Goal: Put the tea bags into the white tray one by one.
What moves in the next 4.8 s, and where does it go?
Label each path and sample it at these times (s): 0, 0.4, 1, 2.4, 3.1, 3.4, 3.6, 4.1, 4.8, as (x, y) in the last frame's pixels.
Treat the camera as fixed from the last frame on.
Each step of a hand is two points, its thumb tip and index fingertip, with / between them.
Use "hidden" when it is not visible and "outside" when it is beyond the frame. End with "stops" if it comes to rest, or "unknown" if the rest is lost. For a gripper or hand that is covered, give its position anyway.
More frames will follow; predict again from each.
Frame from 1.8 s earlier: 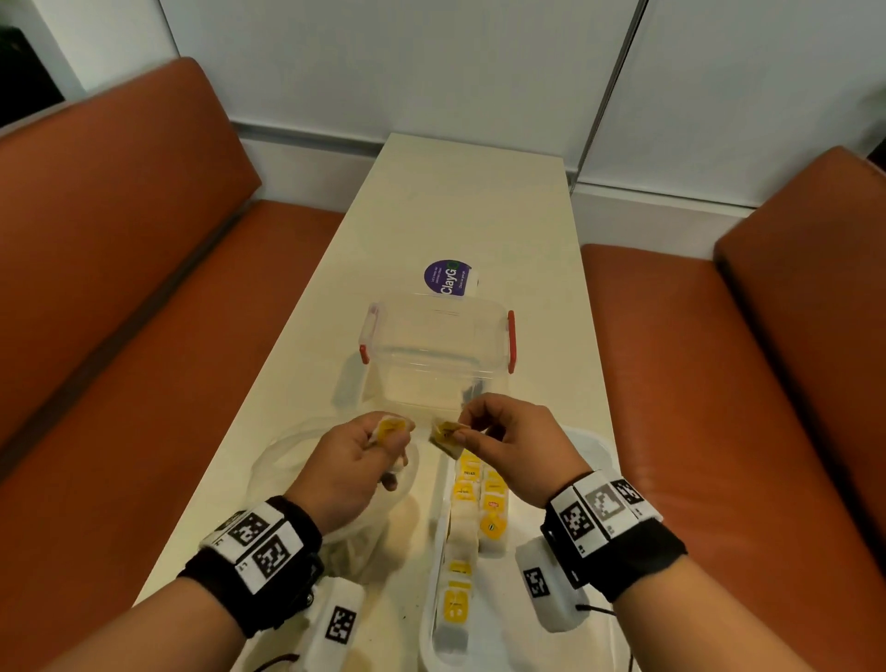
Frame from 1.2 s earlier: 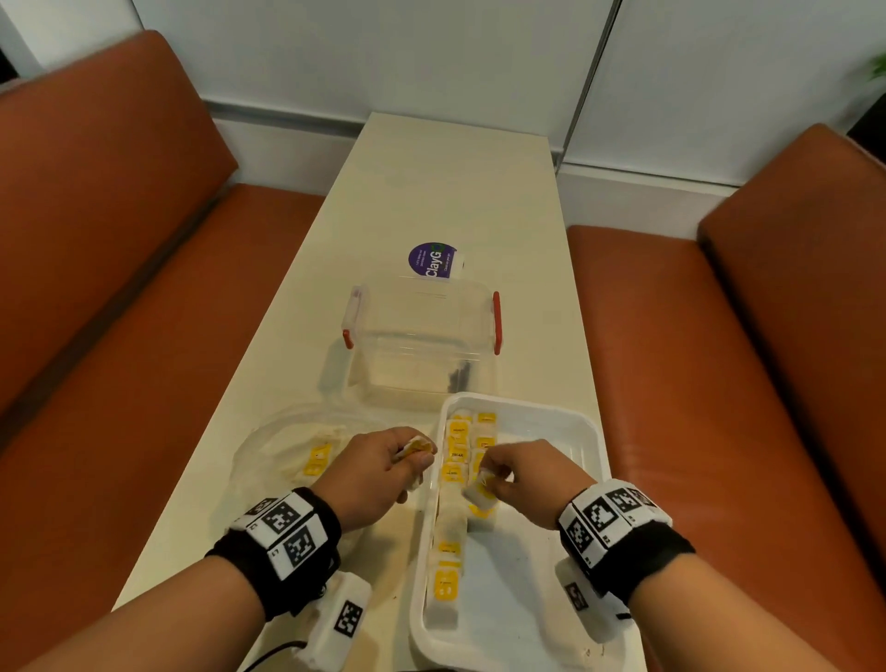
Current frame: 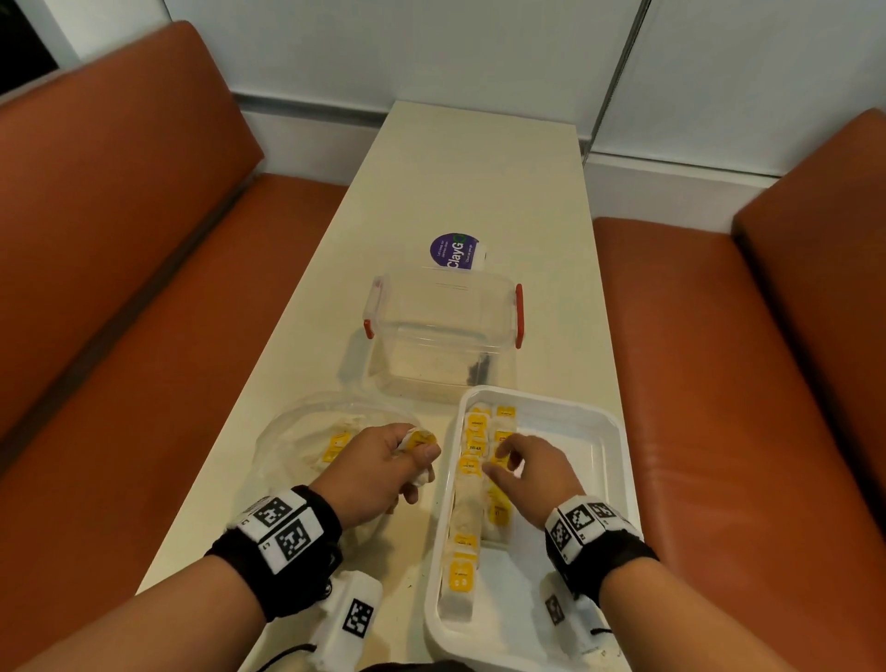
tea bag with yellow tag: (418, 443) (426, 439) (459, 436) (495, 528) (496, 535) stops
tea bag with yellow tag: hidden hidden hidden (414, 455) (426, 459) (433, 455) (442, 444) (451, 424) (447, 433)
left hand: (434, 445)/(433, 460) (453, 449)/(452, 455) (450, 447)/(453, 431) (450, 464)/(444, 462) (402, 389)/(451, 430) (426, 414)/(443, 435) (429, 420)/(437, 436) (438, 409)/(448, 421) (452, 419)/(446, 428)
right hand: (483, 463)/(493, 458) (434, 426)/(437, 432) (458, 416)/(459, 421) (493, 513)/(494, 508) (423, 458)/(417, 421) (444, 438)/(442, 436) (451, 433)/(455, 432) (462, 417)/(467, 423) (454, 427)/(454, 427)

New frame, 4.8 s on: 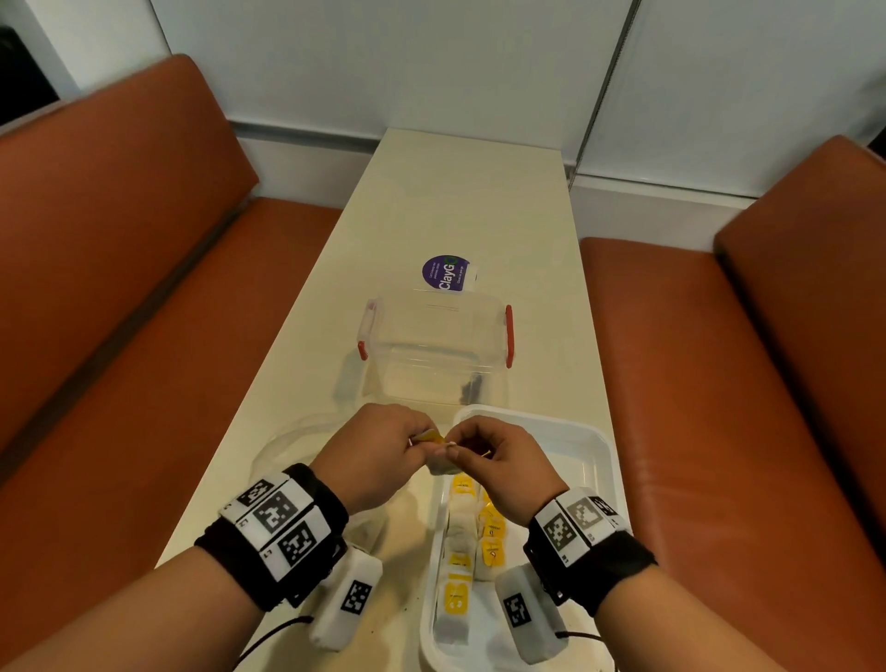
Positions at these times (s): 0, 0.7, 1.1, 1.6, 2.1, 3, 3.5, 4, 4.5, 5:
tea bag with yellow tag: (440, 453) (454, 435) (451, 439) (449, 442) (453, 447) (492, 589) (486, 574) (485, 570) (484, 572) hidden
left hand: (445, 440)/(439, 449) (425, 406)/(427, 404) (446, 425)/(447, 411) (439, 428)/(433, 404) (445, 433)/(443, 425) (446, 540)/(421, 541) (445, 543)/(421, 543) (446, 543)/(423, 535) (440, 534)/(423, 530) (342, 558)/(345, 509)
right hand: (447, 448)/(447, 447) (467, 423)/(467, 427) (459, 420)/(460, 427) (458, 423)/(459, 430) (459, 433)/(461, 435) (495, 576)/(491, 570) (493, 555)/(486, 554) (474, 584)/(487, 558) (458, 537)/(484, 520) (386, 484)/(395, 451)

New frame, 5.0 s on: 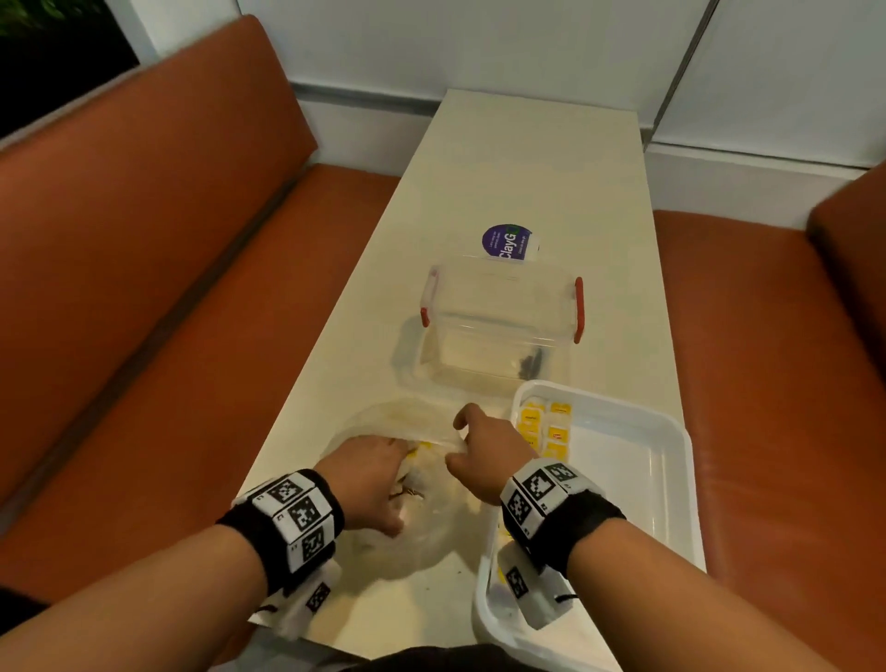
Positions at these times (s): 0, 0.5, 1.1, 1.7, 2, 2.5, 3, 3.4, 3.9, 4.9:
bunch of tea bags: hidden (410, 463) (399, 461) (382, 439) (384, 437) (381, 446) (371, 453) (392, 427) hidden hidden
tea bag with yellow tag: hidden hidden hidden hidden hidden (409, 427) (425, 397) (415, 397) (444, 398) (557, 552)
left hand: (403, 517)/(406, 470) (404, 486)/(400, 454) (389, 451)/(399, 442) (379, 453)/(380, 429) (379, 452)/(395, 413) (388, 414)/(398, 414) (382, 433)/(391, 422) (407, 385)/(414, 402) (437, 392)/(441, 405) (465, 409)/(470, 425)
right hand: (447, 450)/(456, 419) (453, 446)/(455, 420) (447, 434)/(449, 413) (409, 436)/(404, 398) (397, 441)/(397, 420) (408, 434)/(405, 418) (431, 406)/(433, 391) (413, 430)/(406, 408) (441, 382)/(446, 374) (555, 538)/(554, 539)

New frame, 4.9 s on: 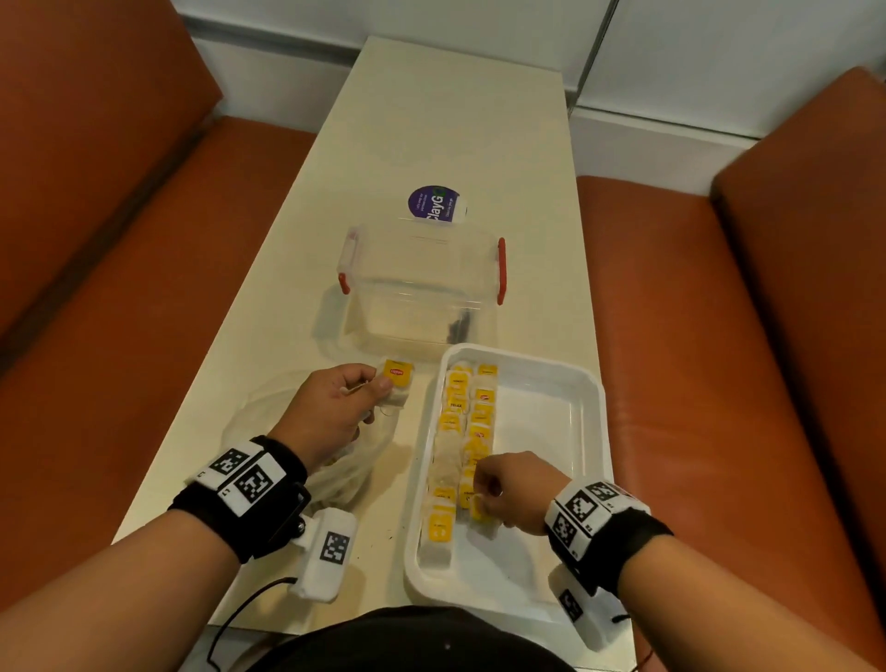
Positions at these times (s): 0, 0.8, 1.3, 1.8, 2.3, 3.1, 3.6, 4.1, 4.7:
tea bag with yellow tag: (396, 380) (391, 380) (422, 407) (473, 516) stops
tea bag with yellow tag: hidden hidden hidden hidden hidden hidden (378, 416) (368, 400) (414, 455)
left hand: (386, 376)/(391, 392) (386, 374)/(386, 391) (408, 413)/(410, 419) (393, 407)/(396, 411) (393, 403)/(396, 408) (391, 410)/(394, 413) (365, 340)/(424, 409) (377, 365)/(379, 386) (438, 463)/(435, 450)
right hand: (481, 494)/(480, 495) (470, 495)/(475, 490) (418, 388)/(420, 390) (473, 507)/(471, 506) (477, 512)/(473, 515) (462, 519)/(469, 495) (382, 399)/(381, 376) (375, 380)/(376, 383) (414, 434)/(415, 432)

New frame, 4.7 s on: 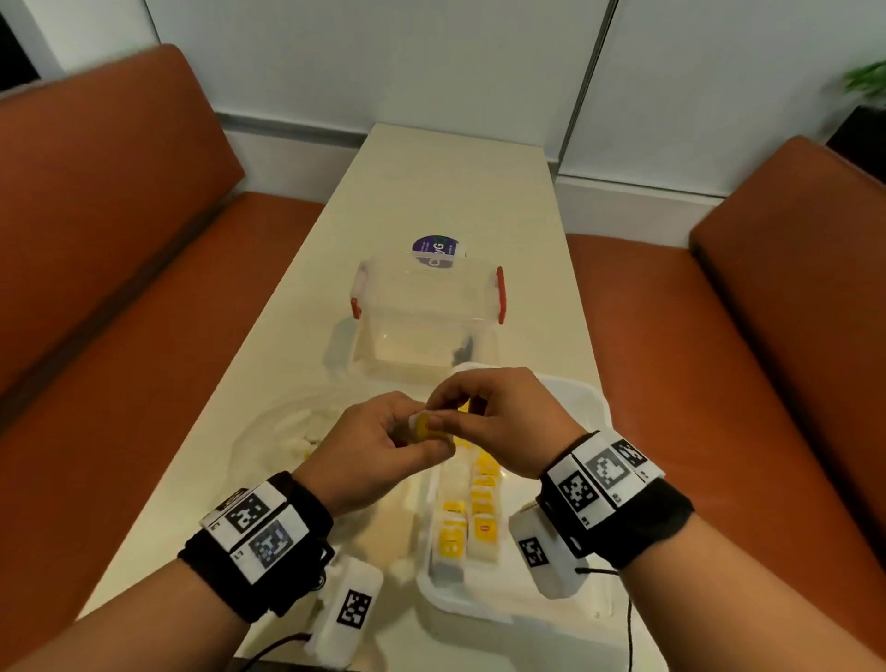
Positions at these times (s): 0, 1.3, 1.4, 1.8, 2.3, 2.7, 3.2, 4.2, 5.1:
tea bag with yellow tag: (428, 427) (485, 545) (484, 546) (477, 541) (488, 547) (488, 547) (488, 547) hidden hidden
tea bag with yellow tag: hidden hidden hidden hidden hidden (428, 503) (465, 502) (490, 552) (472, 558)
left hand: (450, 444)/(446, 434) (445, 529)/(418, 493) (447, 533)/(420, 495) (446, 533)/(422, 490) (373, 437)/(421, 455) (387, 439)/(440, 450) (478, 507)/(469, 479) (432, 498)/(415, 499) (441, 519)/(418, 502)
right hand: (426, 414)/(427, 412) (483, 533)/(483, 524) (482, 543)/(486, 526) (478, 557)/(478, 523) (429, 485)/(437, 487) (431, 494)/(439, 484) (458, 479)/(453, 473) (490, 534)/(479, 528) (475, 570)/(475, 539)

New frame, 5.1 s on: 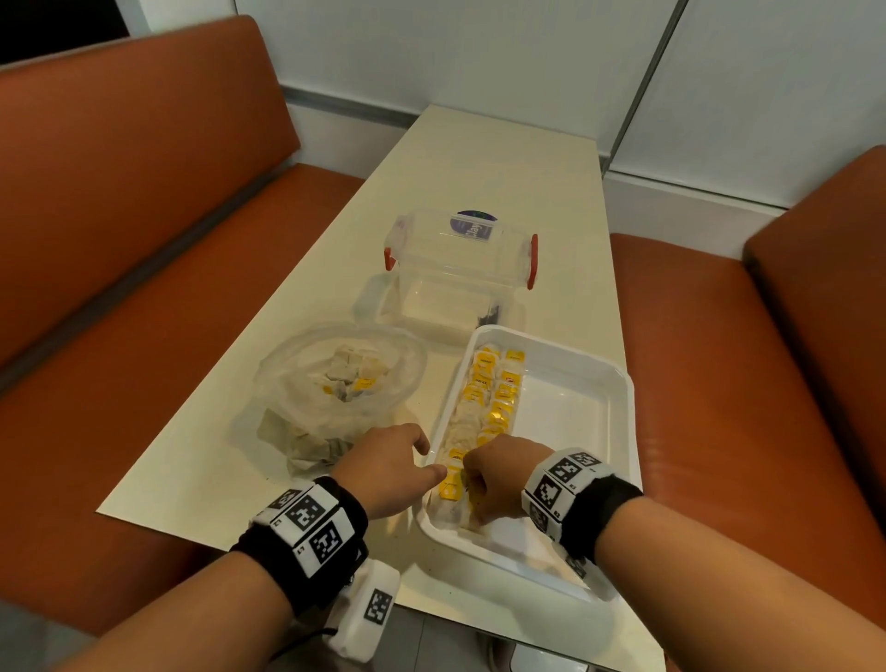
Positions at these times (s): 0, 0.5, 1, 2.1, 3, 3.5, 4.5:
tea bag with yellow tag: hidden hidden (414, 451) (461, 438) (476, 510) stops
left hand: (446, 460)/(426, 443) (450, 466)/(423, 452) (394, 375)/(440, 400) (473, 451)/(472, 447) (455, 452)/(440, 430) (447, 472)/(428, 437) (444, 478)/(429, 442)
right hand: (474, 517)/(478, 490) (478, 507)/(486, 482) (424, 428)/(427, 425) (460, 435)/(469, 429) (482, 497)/(482, 488) (512, 479)/(517, 495) (481, 514)/(496, 499)

